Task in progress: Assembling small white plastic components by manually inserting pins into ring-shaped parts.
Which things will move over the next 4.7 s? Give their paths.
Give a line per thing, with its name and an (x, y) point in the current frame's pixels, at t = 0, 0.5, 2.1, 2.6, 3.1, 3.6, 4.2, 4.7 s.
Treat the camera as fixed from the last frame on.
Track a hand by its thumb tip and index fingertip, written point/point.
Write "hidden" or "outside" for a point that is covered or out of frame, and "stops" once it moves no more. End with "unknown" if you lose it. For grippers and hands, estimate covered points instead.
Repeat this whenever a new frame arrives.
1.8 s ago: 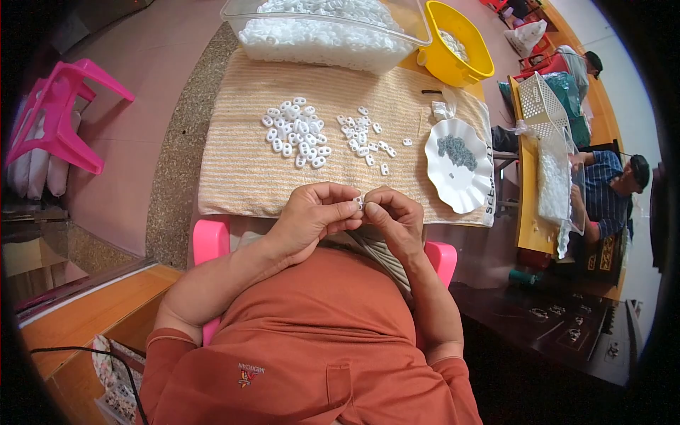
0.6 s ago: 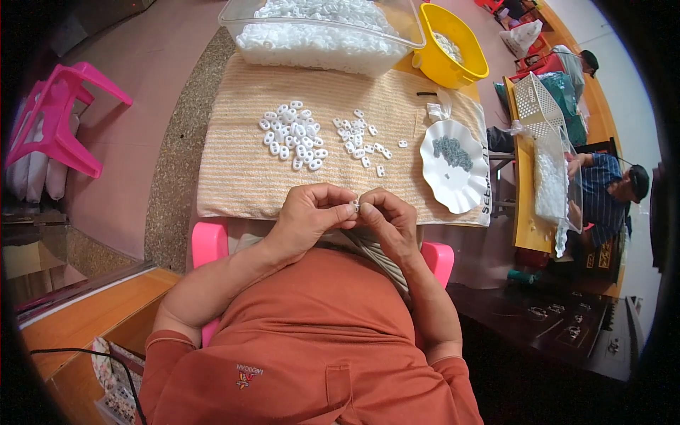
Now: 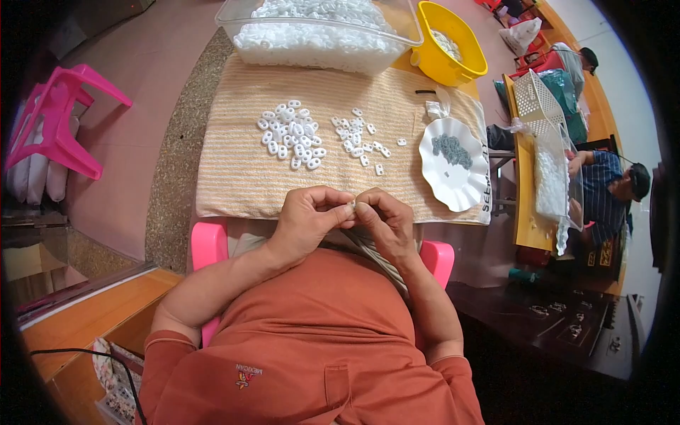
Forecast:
small white plastic insert: (353, 203) (352, 202) (352, 203) (353, 202) (347, 197) (349, 202) (341, 190) (340, 188)
white oval two-hole shell: (313, 164) (313, 164) (313, 164) (313, 164) (313, 164) (330, 164) (350, 164) (352, 180)
left hand: (349, 208)/(352, 200) (347, 205)/(351, 197) (348, 207)/(351, 200) (348, 205)/(352, 198) (340, 202)/(344, 191) (343, 209)/(347, 195) (335, 195)/(339, 184) (333, 192)/(336, 182)
right hand: (360, 207)/(357, 210) (363, 206)/(356, 204) (360, 206)/(353, 209) (363, 206)/(355, 205) (358, 183)/(356, 179) (331, 187)/(328, 167) (356, 168)/(350, 154) (355, 188)/(349, 170)

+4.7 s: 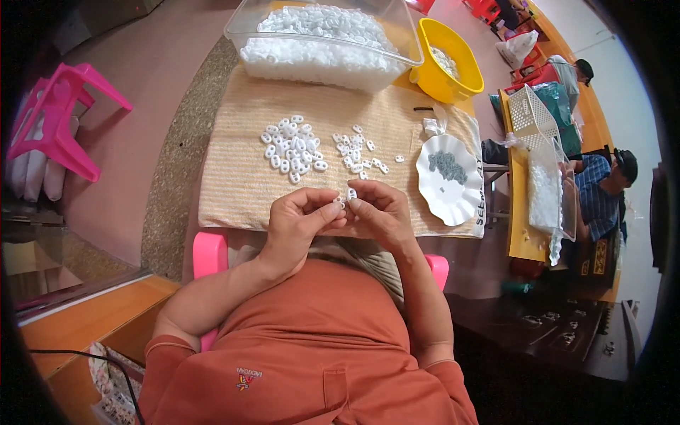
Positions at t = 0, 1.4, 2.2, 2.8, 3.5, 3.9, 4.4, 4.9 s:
right hand: (354, 202)/(349, 185) (356, 207)/(350, 189) (356, 208)/(351, 189) (353, 210)/(347, 192) (353, 211)/(347, 193) (354, 214)/(346, 195) stops

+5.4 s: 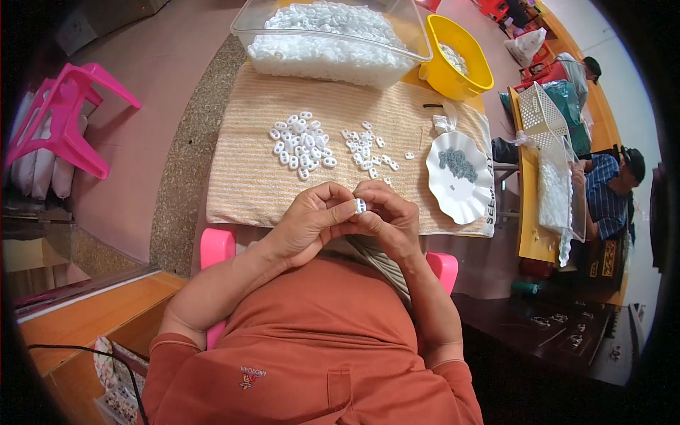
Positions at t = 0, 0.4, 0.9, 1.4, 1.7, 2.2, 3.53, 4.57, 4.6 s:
white oval two-hole shell: (360, 206) (358, 210) (358, 205) (359, 209) (420, 186) (569, 151) hidden hidden hidden
left hand: (349, 204)/(352, 200) (350, 208)/(349, 205) (350, 202)/(346, 203) (350, 206)/(349, 208) (354, 211)/(350, 214) (353, 214)/(352, 214) (362, 223)/(362, 221) stops
right hand: (360, 218)/(358, 196) (357, 222)/(355, 201) (356, 217)/(354, 195) (357, 220)/(355, 204) (420, 192)/(425, 179) (567, 148)/(573, 143) (389, 159)/(388, 148) (388, 168)/(386, 162) (389, 166)/(388, 161)

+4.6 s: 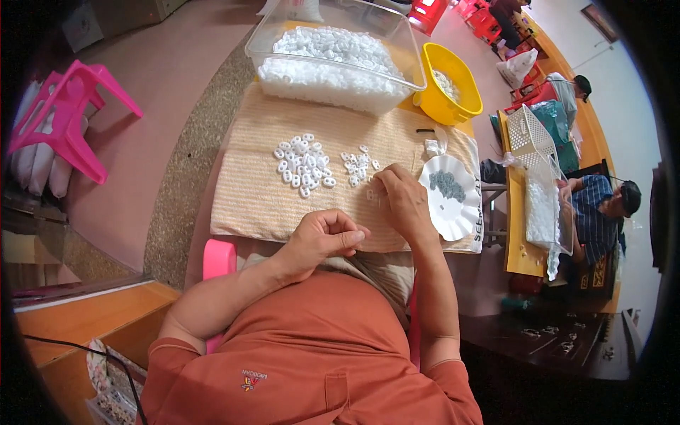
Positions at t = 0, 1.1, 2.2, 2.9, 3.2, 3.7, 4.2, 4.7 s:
left hand: (360, 235)/(359, 235) (356, 234)/(356, 233) (357, 232)/(355, 232) (351, 225)/(352, 223) (353, 223)/(352, 221) (350, 225)/(350, 221) (351, 227)/(352, 223) (348, 223)/(350, 220)
right hand: (383, 187)/(381, 182) (373, 193)/(378, 189) (372, 202)/(376, 200) (360, 219)/(358, 216) (362, 219)/(356, 215) (362, 228)/(355, 220) (363, 224)/(357, 224) (364, 220)/(362, 226)

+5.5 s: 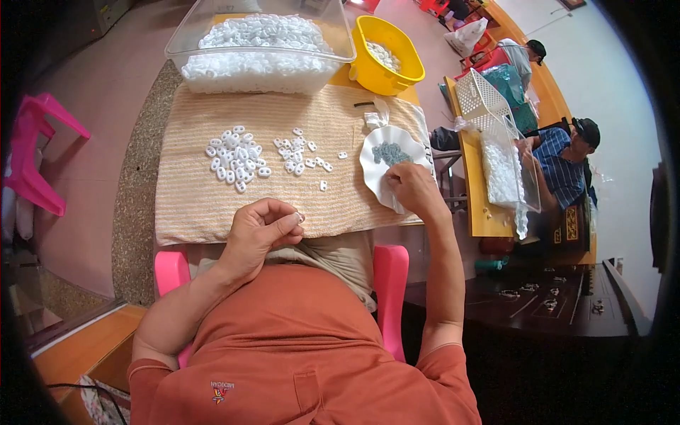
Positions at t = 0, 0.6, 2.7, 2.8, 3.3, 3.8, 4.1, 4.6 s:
right hand: (394, 178)/(393, 176) (397, 178)/(394, 172) (312, 223)/(307, 219) (313, 223)/(308, 220) unknown

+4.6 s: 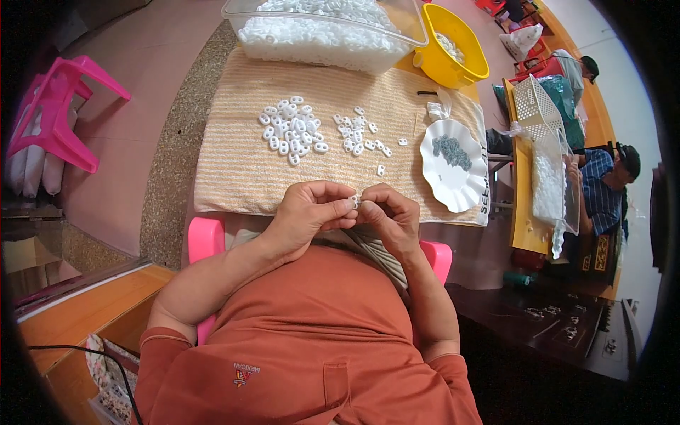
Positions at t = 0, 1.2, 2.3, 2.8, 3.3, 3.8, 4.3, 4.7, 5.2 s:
small white plastic insert: (355, 201) (353, 202) (350, 195) (351, 195) (345, 190) (342, 184) stops
white oval two-hole shell: (321, 148) (321, 148) (321, 148) (316, 148) (348, 165) (350, 174) (350, 175) (347, 179) (346, 182)
left hand: (348, 201)/(352, 194) (349, 206)/(352, 198) (342, 197)/(347, 186) (344, 199)/(348, 188) (337, 192)/(341, 181) (334, 187)/(337, 177) stops
right hand: (365, 206)/(361, 203) (360, 207)/(357, 208) (360, 171)/(357, 166) (333, 160)/(331, 152) (353, 168)/(350, 162) (355, 179)/(349, 167) (354, 183)/(348, 169) (352, 184)/(347, 171) (352, 186)/(343, 170)

